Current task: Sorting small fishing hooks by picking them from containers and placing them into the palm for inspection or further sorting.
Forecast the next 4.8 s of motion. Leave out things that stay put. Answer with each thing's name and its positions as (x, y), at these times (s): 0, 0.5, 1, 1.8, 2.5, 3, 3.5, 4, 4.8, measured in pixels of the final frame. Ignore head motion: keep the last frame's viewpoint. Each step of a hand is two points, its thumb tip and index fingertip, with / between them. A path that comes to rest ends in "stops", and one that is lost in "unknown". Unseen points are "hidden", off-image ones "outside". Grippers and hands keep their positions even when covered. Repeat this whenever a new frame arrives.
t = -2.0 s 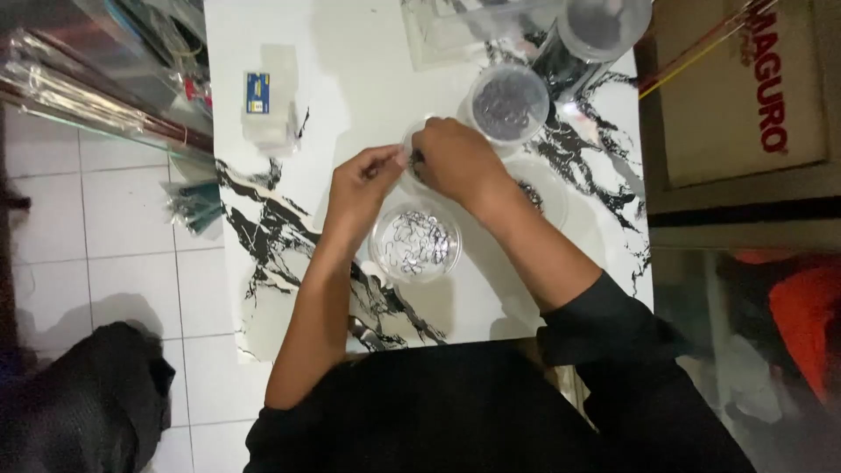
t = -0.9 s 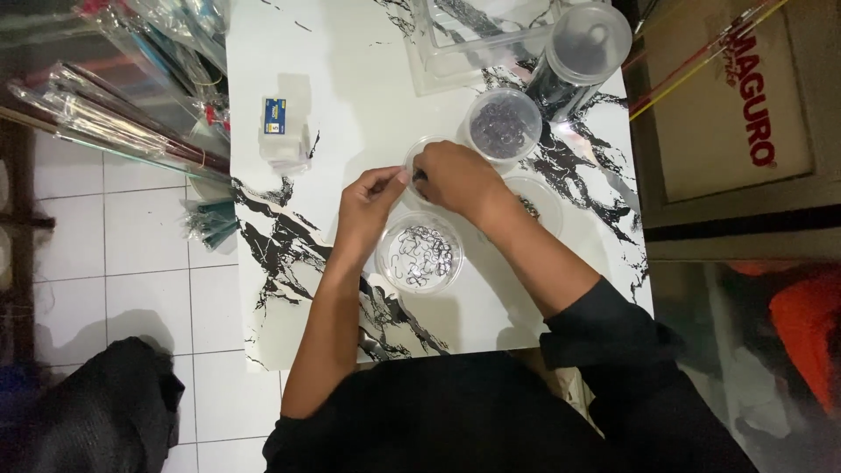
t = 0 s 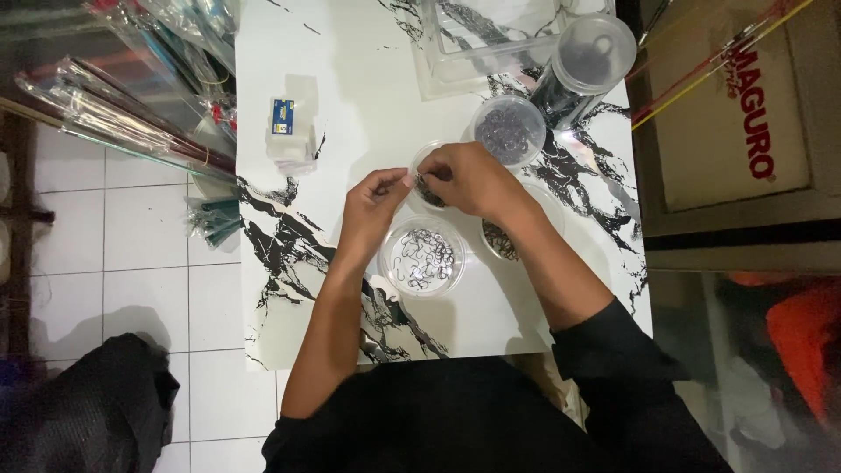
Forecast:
bunch of small dark fishing hooks: (422, 179) (432, 169) (440, 167) (447, 156) (432, 171) (438, 197) (441, 217) (443, 236) (443, 237)
left hand: (413, 179)/(409, 170) (409, 178)/(406, 169) (393, 172)/(404, 171) (406, 140)/(414, 129) (414, 133)/(451, 106) (417, 157)/(465, 131) (407, 180)/(457, 152) (398, 189)/(469, 163) (398, 197)/(461, 170)
right hand: (425, 182)/(420, 177) (440, 169)/(431, 161) (447, 169)/(440, 159) (455, 158)/(449, 143) (441, 175)/(429, 163) (449, 198)/(440, 186) (469, 219)/(445, 209) (460, 242)/(452, 231) (456, 268)/(458, 259)

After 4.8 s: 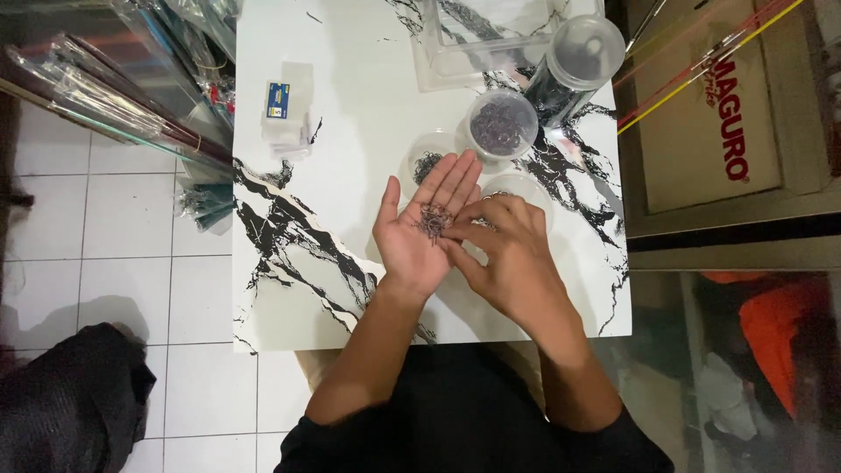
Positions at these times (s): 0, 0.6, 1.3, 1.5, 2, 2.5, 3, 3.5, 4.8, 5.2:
bunch of small dark fishing hooks: (432, 221) (435, 224) (432, 228) (437, 231) (437, 239) (434, 249) (434, 247) stops
left hand: (391, 179)/(452, 156) (400, 185)/(460, 162) (378, 187)/(449, 162) (381, 190)/(459, 166) (380, 197)/(463, 171) (386, 200)/(467, 176) (386, 199)/(468, 175) (389, 195)/(466, 173) stops
right hand: (445, 248)/(447, 240) (442, 240)/(440, 238) (526, 224)/(524, 218) (520, 227)/(518, 214) (452, 251)/(453, 237) (445, 250)/(439, 239) (445, 244)/(441, 234) (500, 227)/(505, 210) (504, 226)/(503, 223) (464, 250)/(460, 232)

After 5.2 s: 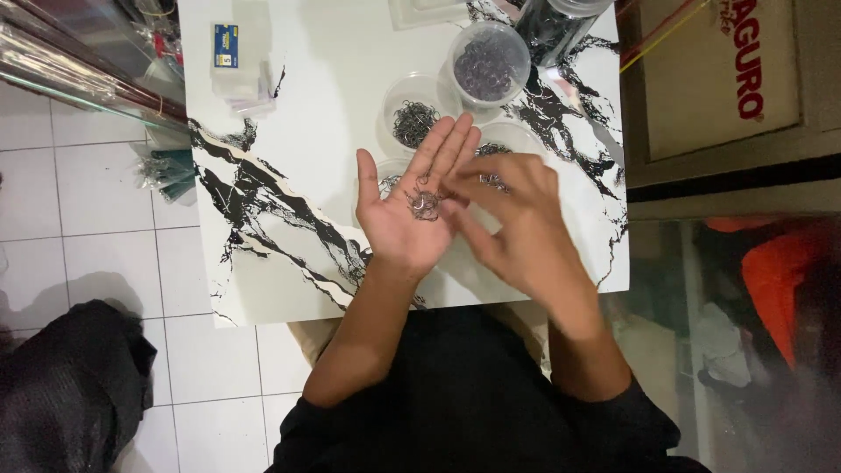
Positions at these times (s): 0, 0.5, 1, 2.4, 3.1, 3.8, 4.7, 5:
bunch of small dark fishing hooks: (423, 204) (412, 201) hidden (405, 206) (396, 208) (384, 208) (359, 214) (360, 212)
left hand: (358, 154)/(448, 118) (351, 159)/(438, 119) (355, 157)/(441, 124) (338, 163)/(418, 121) (321, 165)/(403, 121) (312, 168)/(391, 123) (286, 178)/(358, 129) (283, 178)/(356, 128)
right hand: (450, 211)/(443, 192) (424, 212)/(425, 206) (404, 213)/(401, 194) (428, 209)/(428, 203) (423, 212)/(411, 198) (414, 200)/(407, 193) (410, 195)/(406, 195) (401, 205)/(401, 195)

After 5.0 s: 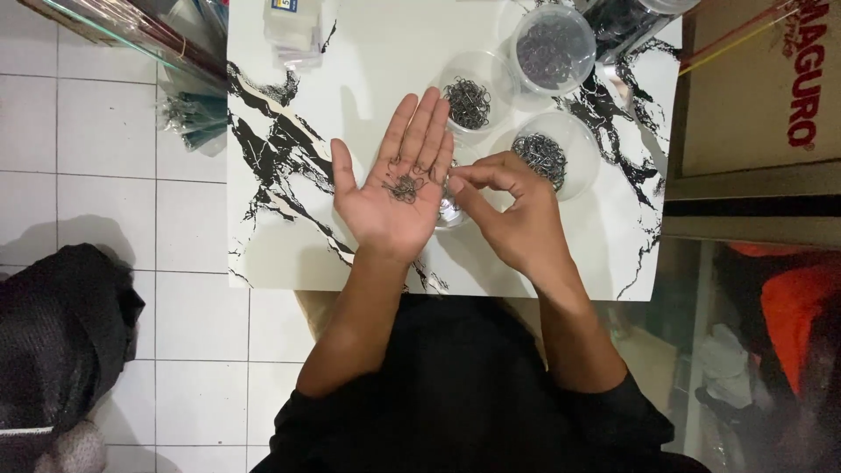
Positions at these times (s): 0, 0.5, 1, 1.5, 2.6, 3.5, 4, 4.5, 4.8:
left hand: (331, 141)/(412, 99) (328, 142)/(413, 99) (323, 145)/(416, 100) (333, 142)/(428, 102) (339, 146)/(434, 103) (341, 147)/(439, 107) (327, 144)/(418, 103) (332, 146)/(431, 109) (335, 147)/(435, 109)
right hand: (451, 186)/(452, 176) (451, 189)/(443, 183) (435, 183)/(440, 172) (438, 176)/(441, 177) (449, 181)/(447, 186) (448, 175)/(452, 176) (472, 190)/(469, 185) (438, 184)/(433, 181) (442, 190)/(435, 188)

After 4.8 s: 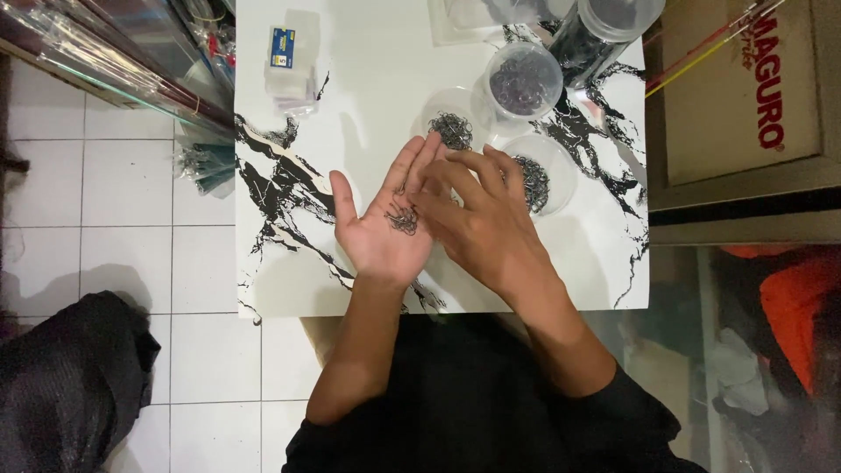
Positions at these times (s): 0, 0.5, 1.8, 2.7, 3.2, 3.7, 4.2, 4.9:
bunch of small dark fishing hooks: (403, 219) (398, 215) (404, 221) (391, 216) (389, 216) (385, 213) (395, 213) (400, 214)
left hand: (329, 179)/(418, 139) (327, 175)/(412, 137) (337, 176)/(423, 139) (318, 175)/(401, 131) (318, 176)/(400, 131) (317, 173)/(393, 129) (329, 169)/(411, 131) (333, 170)/(410, 131)
right hand: (427, 210)/(420, 208) (426, 207)/(426, 202) (411, 199)/(411, 191) (411, 220)/(408, 208) (413, 224)/(409, 217) (440, 209)/(435, 203) (412, 222)/(412, 202) (415, 225)/(412, 219)

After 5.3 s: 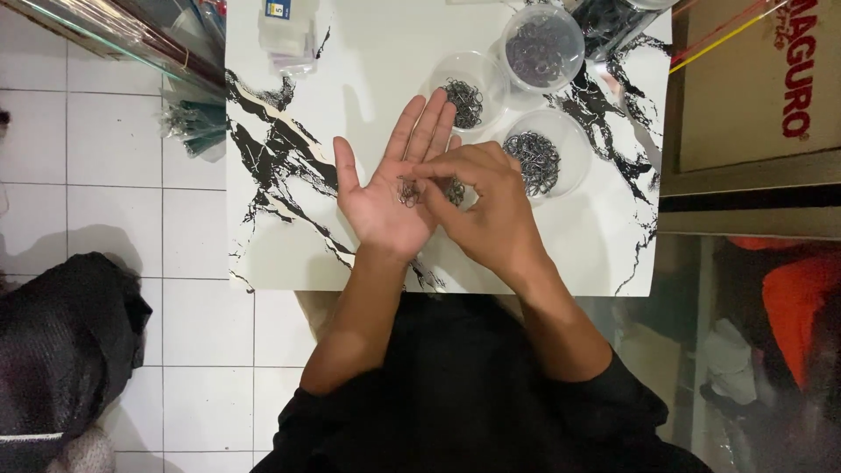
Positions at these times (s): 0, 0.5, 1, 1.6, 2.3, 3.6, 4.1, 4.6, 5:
bunch of small dark fishing hooks: (409, 193) (409, 198) (417, 195) (436, 197) (463, 205) (471, 206) (462, 203) (461, 203) (455, 201)
left hand: (340, 137)/(422, 99) (345, 140)/(427, 103) (356, 138)/(438, 106) (381, 134)/(464, 105) (422, 127)/(507, 119) (436, 132)/(520, 130) (423, 132)/(506, 124) (422, 135)/(502, 123) (402, 130)/(486, 109)
right hand: (423, 186)/(413, 175) (410, 194)/(406, 187) (451, 181)/(441, 168) (550, 166)/(547, 143) (493, 208)/(476, 185) (488, 220)/(485, 209) (489, 203)/(488, 188) (538, 186)/(537, 175) (548, 170)/(546, 145)

